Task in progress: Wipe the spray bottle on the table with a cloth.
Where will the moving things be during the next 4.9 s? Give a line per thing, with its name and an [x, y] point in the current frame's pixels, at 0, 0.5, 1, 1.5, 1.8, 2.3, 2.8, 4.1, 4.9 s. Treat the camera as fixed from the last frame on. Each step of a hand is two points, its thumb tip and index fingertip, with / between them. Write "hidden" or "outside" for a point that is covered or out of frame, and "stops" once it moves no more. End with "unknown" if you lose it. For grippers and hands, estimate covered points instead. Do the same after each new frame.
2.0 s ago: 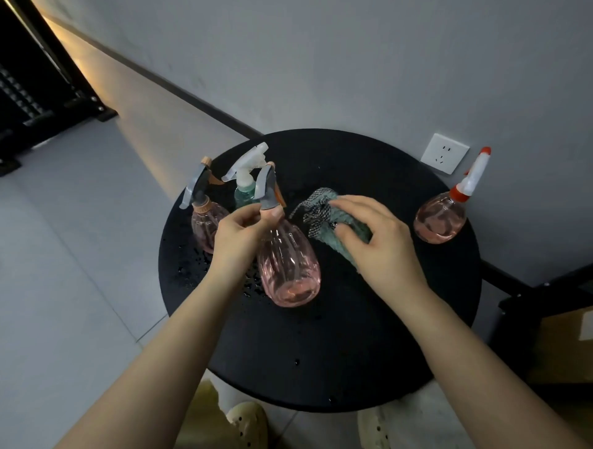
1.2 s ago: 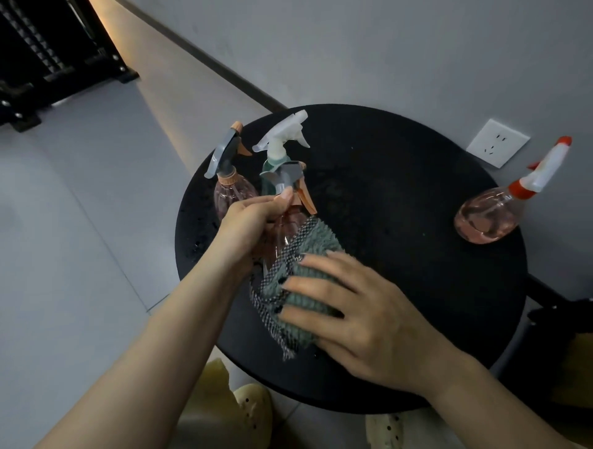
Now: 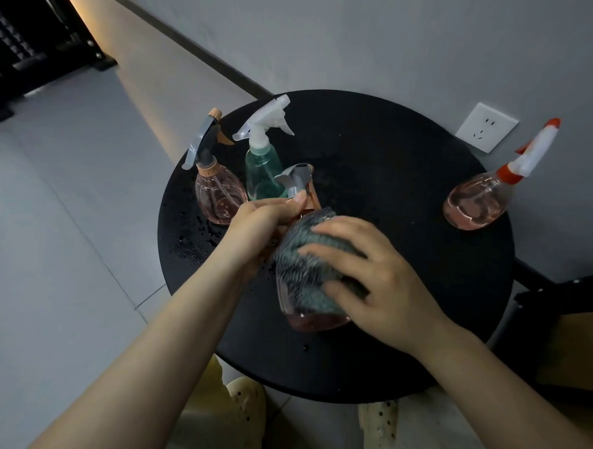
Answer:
pink spray bottle with grey and peach trigger: [308, 259] [296, 244] [314, 259] [303, 250] [305, 252] [312, 260] [305, 252] [314, 261] [304, 253]
green cloth with checkered trim: [313, 264] [303, 268] [323, 259] [312, 266] [308, 273] [323, 254] [306, 272] [333, 255] [311, 268]
left hand: [311, 194]/[316, 216] [297, 186]/[303, 206] [317, 196]/[320, 215] [308, 193]/[312, 213] [312, 196]/[316, 216] [315, 198]/[322, 219] [314, 196]/[319, 218] [319, 199]/[324, 218] [314, 196]/[318, 217]
right hand: [321, 274]/[302, 242] [312, 298]/[288, 271] [331, 264]/[312, 234] [319, 284]/[297, 254] [317, 306]/[292, 284] [334, 258]/[319, 230] [319, 301]/[293, 280] [340, 256]/[323, 228] [327, 287]/[302, 260]

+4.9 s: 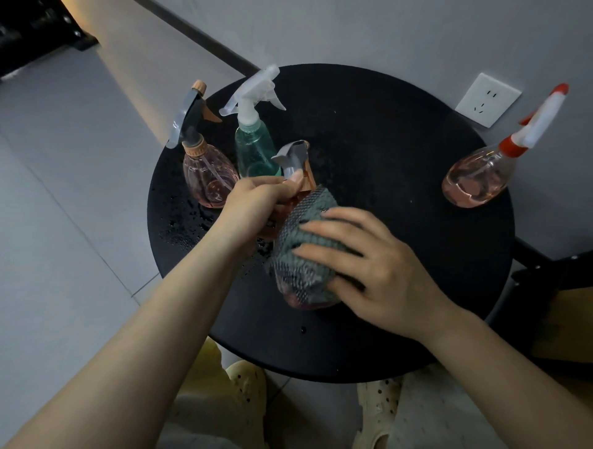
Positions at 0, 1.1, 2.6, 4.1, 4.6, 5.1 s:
green cloth with checkered trim: [306, 248] [315, 243] [310, 246] [335, 216] [302, 252] [340, 223]
left hand: [307, 172]/[313, 195] [308, 175]/[315, 197] [312, 172]/[314, 196] [310, 184]/[305, 189] [301, 177]/[300, 187] [308, 186]/[308, 192]
right hand: [323, 267]/[296, 240] [323, 252]/[304, 218] [321, 263]/[298, 231] [331, 223]/[317, 207] [315, 278]/[290, 245] [336, 223]/[324, 214]

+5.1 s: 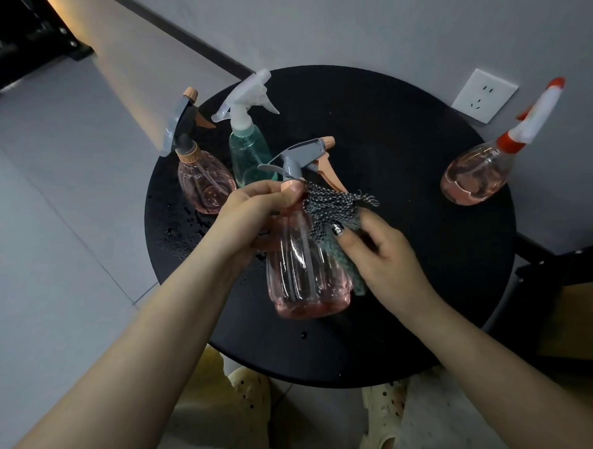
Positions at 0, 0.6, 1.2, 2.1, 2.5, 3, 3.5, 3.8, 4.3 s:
pink spray bottle with grey and peach trigger: [303, 240] [295, 234] [302, 238] [299, 235] [298, 224] [301, 238] [292, 233] [301, 233] [291, 230]
green cloth with checkered trim: [335, 227] [299, 255] [338, 227] [342, 229] [349, 273] [321, 232] [293, 264] [340, 228] [318, 236]
left hand: [302, 190]/[302, 196] [306, 187]/[298, 196] [302, 185]/[297, 191] [300, 183]/[304, 187] [298, 173]/[302, 183] [298, 191]/[303, 203] [297, 186]/[307, 199] [298, 183]/[306, 195] [289, 179]/[297, 192]
right hand: [331, 227]/[319, 218] [311, 284]/[284, 258] [333, 226]/[318, 229] [332, 227]/[316, 225] [336, 236]/[306, 245] [321, 241]/[306, 214] [301, 288]/[279, 256] [332, 227]/[318, 227] [317, 249]/[301, 221]

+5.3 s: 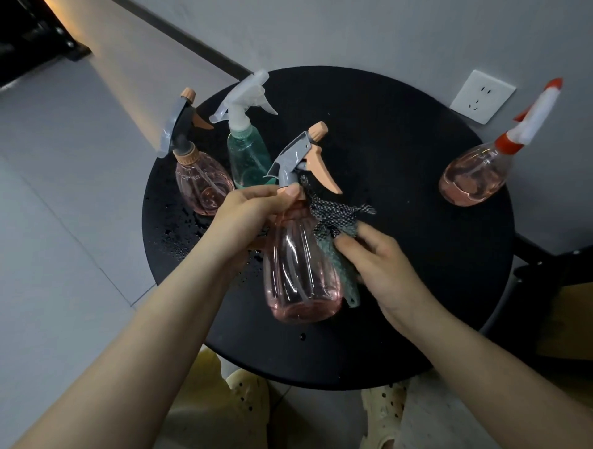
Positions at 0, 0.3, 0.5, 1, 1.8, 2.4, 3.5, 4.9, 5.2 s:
pink spray bottle with grey and peach trigger: [298, 240] [294, 237] [288, 235] [300, 247] [304, 248] [286, 231] [304, 233] [274, 233] [292, 243]
green cloth with checkered trim: [338, 239] [304, 253] [294, 273] [304, 259] [320, 256] [301, 264] [351, 228] [294, 279] [306, 259]
left hand: [300, 188]/[308, 201] [300, 186]/[303, 203] [294, 185]/[298, 200] [307, 196]/[308, 208] [309, 196]/[312, 211] [286, 180]/[292, 195] [303, 180]/[307, 188] [273, 177]/[277, 188] [297, 190]/[302, 204]
right hand: [329, 234]/[315, 234] [310, 269]/[292, 233] [300, 309]/[276, 286] [305, 277]/[291, 241] [320, 249]/[307, 215] [311, 279]/[291, 246] [339, 222]/[319, 227] [305, 305]/[283, 276] [312, 272]/[292, 239]

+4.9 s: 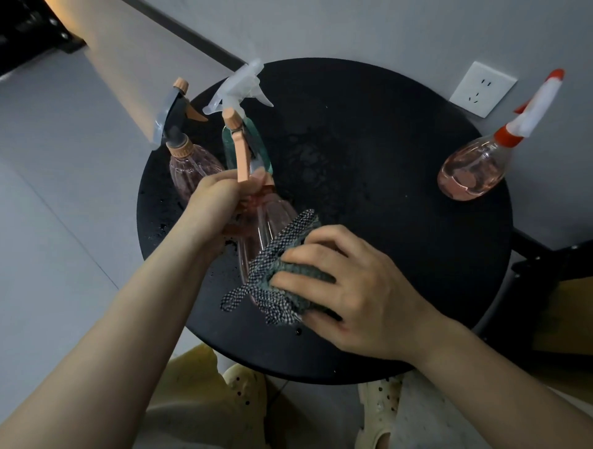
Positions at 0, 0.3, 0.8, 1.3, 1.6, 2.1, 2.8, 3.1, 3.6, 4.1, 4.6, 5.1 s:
pink spray bottle with grey and peach trigger: [269, 227] [286, 237] [270, 231] [289, 242] [289, 222] [292, 216] [279, 223] [294, 236] [278, 227] [287, 231] [284, 227] [299, 214]
green cloth with checkered trim: [287, 273] [300, 253] [282, 281] [310, 240] [341, 268] [342, 249] [290, 258] [307, 227] [281, 271] [323, 222] [296, 234] [340, 211]
left hand: [267, 170]/[271, 181] [291, 183]/[296, 197] [271, 173]/[276, 185] [290, 183]/[297, 199] [281, 159]/[289, 174] [298, 169]/[302, 190] [288, 169]/[297, 194] [303, 182]/[310, 198] [287, 173]/[290, 190] [295, 179]/[295, 189] [288, 177]/[295, 191] [304, 165]/[310, 178]
right hand: [299, 299]/[277, 270] [306, 266]/[286, 232] [290, 319]/[259, 299] [308, 241]/[288, 219] [323, 230]/[291, 242] [330, 223]/[307, 228] [296, 289]/[267, 254] [314, 238]/[302, 193] [287, 308]/[256, 282] [317, 221]/[301, 215] [305, 252]/[288, 208] [334, 207]/[317, 205]

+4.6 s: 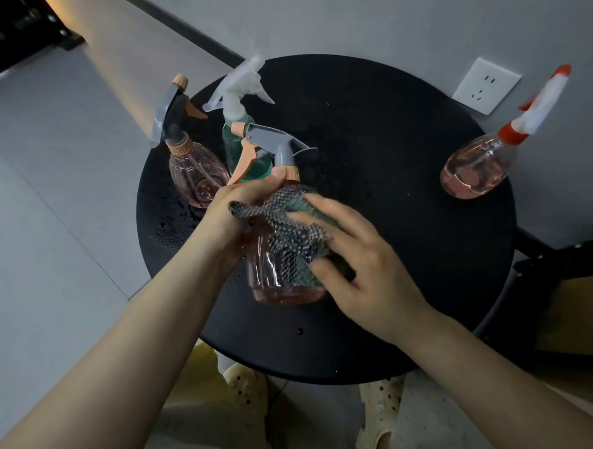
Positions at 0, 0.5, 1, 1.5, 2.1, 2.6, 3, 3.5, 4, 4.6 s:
pink spray bottle with grey and peach trigger: [285, 226] [300, 213] [329, 176] [384, 170] [437, 141] [431, 145] stops
green cloth with checkered trim: [298, 233] [343, 210] [366, 261] [434, 182] [472, 170] [464, 172] [402, 177] [292, 179] [272, 191] [261, 184]
pink spray bottle with grey and peach trigger: [194, 158] [194, 158] [194, 158] [194, 158] [194, 158] [194, 158] [194, 158] [194, 158] [197, 161] [207, 192]
left hand: [290, 175]/[297, 190] [306, 163]/[312, 176] [344, 131]/[337, 133] [409, 145]/[392, 131] [474, 116]/[434, 112] [459, 145]/[436, 125] [364, 181]/[364, 153] [206, 163]/[190, 178] [199, 142]/[187, 143] [196, 142]/[201, 146]
right hand: [307, 251]/[289, 207] [337, 206]/[320, 204] [357, 222]/[334, 232] [437, 193]/[435, 158] [473, 182]/[485, 145] [463, 184]/[471, 147] [406, 188]/[404, 151] [299, 191]/[290, 156] [281, 203]/[266, 167] [277, 203]/[254, 164]

